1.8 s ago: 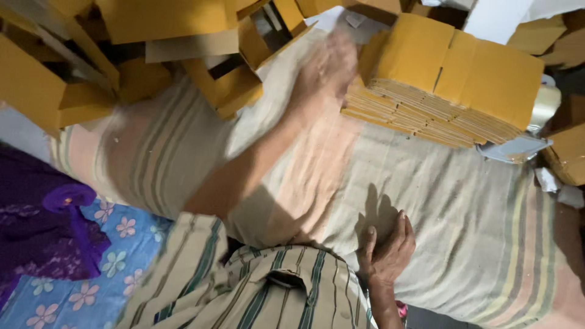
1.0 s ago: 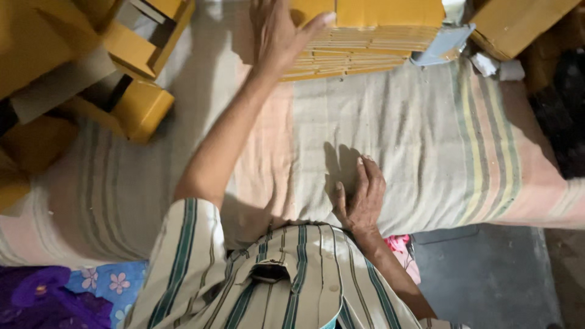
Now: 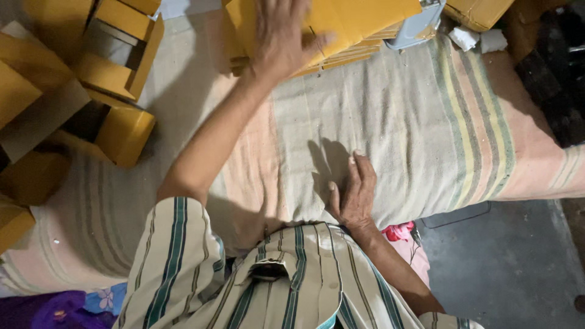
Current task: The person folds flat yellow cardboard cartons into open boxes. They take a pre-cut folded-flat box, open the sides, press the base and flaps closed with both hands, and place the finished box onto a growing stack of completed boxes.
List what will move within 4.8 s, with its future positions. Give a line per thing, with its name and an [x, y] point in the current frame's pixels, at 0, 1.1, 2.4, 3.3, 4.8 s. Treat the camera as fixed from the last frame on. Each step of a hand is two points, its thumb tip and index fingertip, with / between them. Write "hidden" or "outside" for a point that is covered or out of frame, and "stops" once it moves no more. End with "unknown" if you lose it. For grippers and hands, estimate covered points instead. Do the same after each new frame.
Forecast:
yellow cardboard carton: [329, 23] [321, 140] [323, 121] [328, 131] [321, 128]
left hand: [333, 38]/outside [236, 165]/[241, 156] [242, 141]/[252, 134] [310, 130]/[308, 121] [280, 114]/[290, 102]
right hand: [334, 182]/[353, 157] [369, 174]/[386, 154] [378, 138]/[402, 112] [331, 147]/[328, 115] [342, 156]/[340, 151]

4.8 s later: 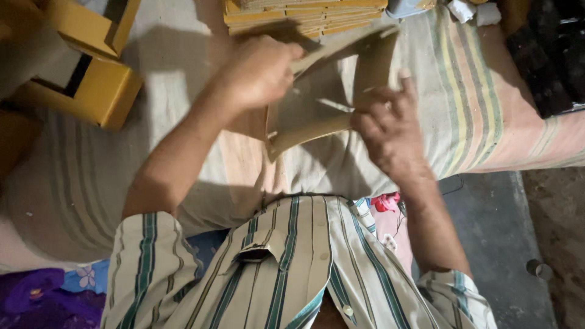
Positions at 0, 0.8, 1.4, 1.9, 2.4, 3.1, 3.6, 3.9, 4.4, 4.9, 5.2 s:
yellow cardboard carton: [331, 91] [339, 100] [347, 93] [337, 89] [328, 90] [332, 91] [338, 90] [338, 91] [335, 92] stops
left hand: [289, 72]/[300, 60] [330, 160]/[310, 113] [324, 153]/[314, 130] [322, 129]/[308, 114] [306, 135]/[294, 127] [346, 95]/[353, 82] [366, 113]/[385, 93] [355, 119]/[378, 103] [343, 117]/[348, 117] [336, 99]/[364, 82] [343, 110]/[359, 89]
right hand: [354, 121]/[353, 116] [391, 100]/[392, 81] [382, 130]/[411, 96] [376, 127]/[393, 86] [357, 134]/[387, 77] [448, 85]/[414, 51] [412, 80]/[392, 57] [401, 81]/[395, 53] [371, 83]/[383, 49] [364, 89]/[386, 58] [371, 91]/[392, 46]

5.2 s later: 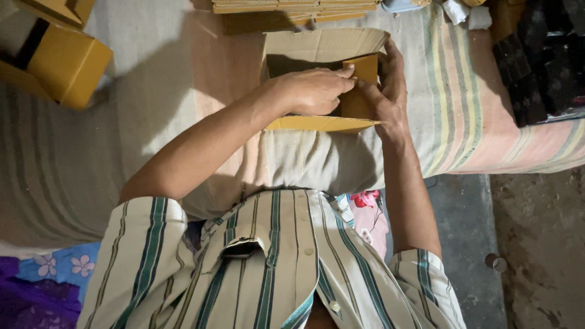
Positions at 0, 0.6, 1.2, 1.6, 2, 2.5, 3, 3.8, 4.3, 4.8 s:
yellow cardboard carton: [324, 80] [329, 82] [338, 72] [342, 71] [340, 73] [346, 86] [341, 81] [326, 75] [326, 79] [326, 80]
left hand: [333, 101]/[350, 80] [278, 50]/[285, 26] [300, 101]/[272, 55] [307, 103]/[303, 65] [312, 126]/[305, 75] [315, 130]/[298, 71] [312, 126]/[295, 67] [290, 118]/[298, 99] [276, 103]/[290, 94] [279, 93]/[256, 55]
right hand: [362, 84]/[387, 39] [367, 80]/[367, 73] [313, 97]/[302, 24] [315, 92]/[307, 44] [300, 75]/[304, 74] [301, 104]/[300, 92] [302, 71]/[303, 79] [359, 123]/[357, 113] [368, 108]/[363, 114] [366, 109]/[402, 76]

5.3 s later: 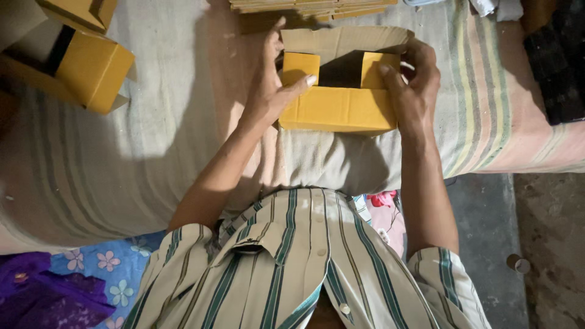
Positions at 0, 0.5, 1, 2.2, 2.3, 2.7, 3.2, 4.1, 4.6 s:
yellow cardboard carton: [340, 80] [341, 84] [343, 92] [333, 96] [328, 99] [334, 95] [336, 91] [339, 96] [338, 97]
left hand: [312, 79]/[281, 19] [307, 54]/[310, 40] [311, 63]/[311, 59] [321, 73]/[299, 35] [319, 75]/[301, 46] [311, 75]/[319, 52] [314, 136]/[329, 56] [324, 137]/[315, 60] [300, 122]/[298, 56]
right hand: [386, 68]/[405, 37] [387, 56]/[386, 48] [425, 55]/[378, 55] [295, 96]/[298, 48] [325, 76]/[337, 38] [338, 90]/[353, 51] [328, 136]/[349, 53] [301, 129]/[327, 69] [305, 123]/[334, 73]

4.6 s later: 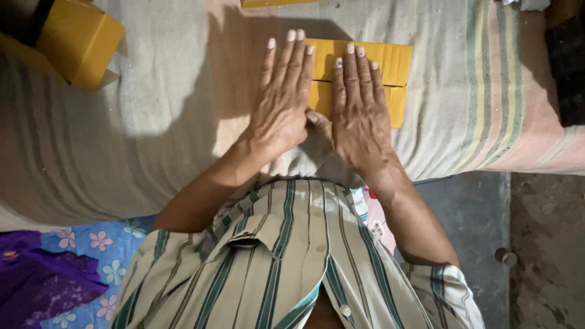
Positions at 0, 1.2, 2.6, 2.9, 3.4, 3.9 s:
left hand: [304, 107]/[308, 35] [327, 29]/[320, 33] [322, 35]/[312, 45] [324, 26]/[316, 21] [318, 133]/[331, 56] [321, 105]/[331, 58]
right hand: [312, 109]/[345, 56] [342, 53]/[352, 44] [386, 42]/[400, 35] [317, 82]/[336, 40] [313, 114]/[352, 57] [325, 118]/[347, 75]

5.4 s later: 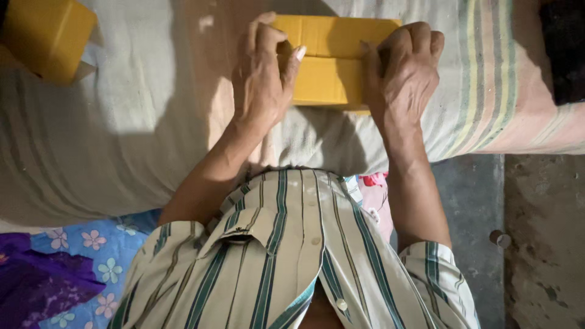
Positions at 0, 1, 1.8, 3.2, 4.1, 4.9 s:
yellow cardboard carton: [336, 60] [338, 32] [330, 48] [327, 51] [313, 49] [322, 49]
left hand: [295, 53]/[275, 40] [288, 50]/[295, 37] [312, 107]/[278, 54] [307, 102]/[293, 52] [363, 51]/[359, 62] [304, 38]/[293, 19]
right hand: [368, 53]/[384, 47] [385, 86]/[395, 33] [364, 99]/[378, 56] [381, 57]/[388, 9] [379, 76]/[379, 46] [360, 70]/[359, 50]

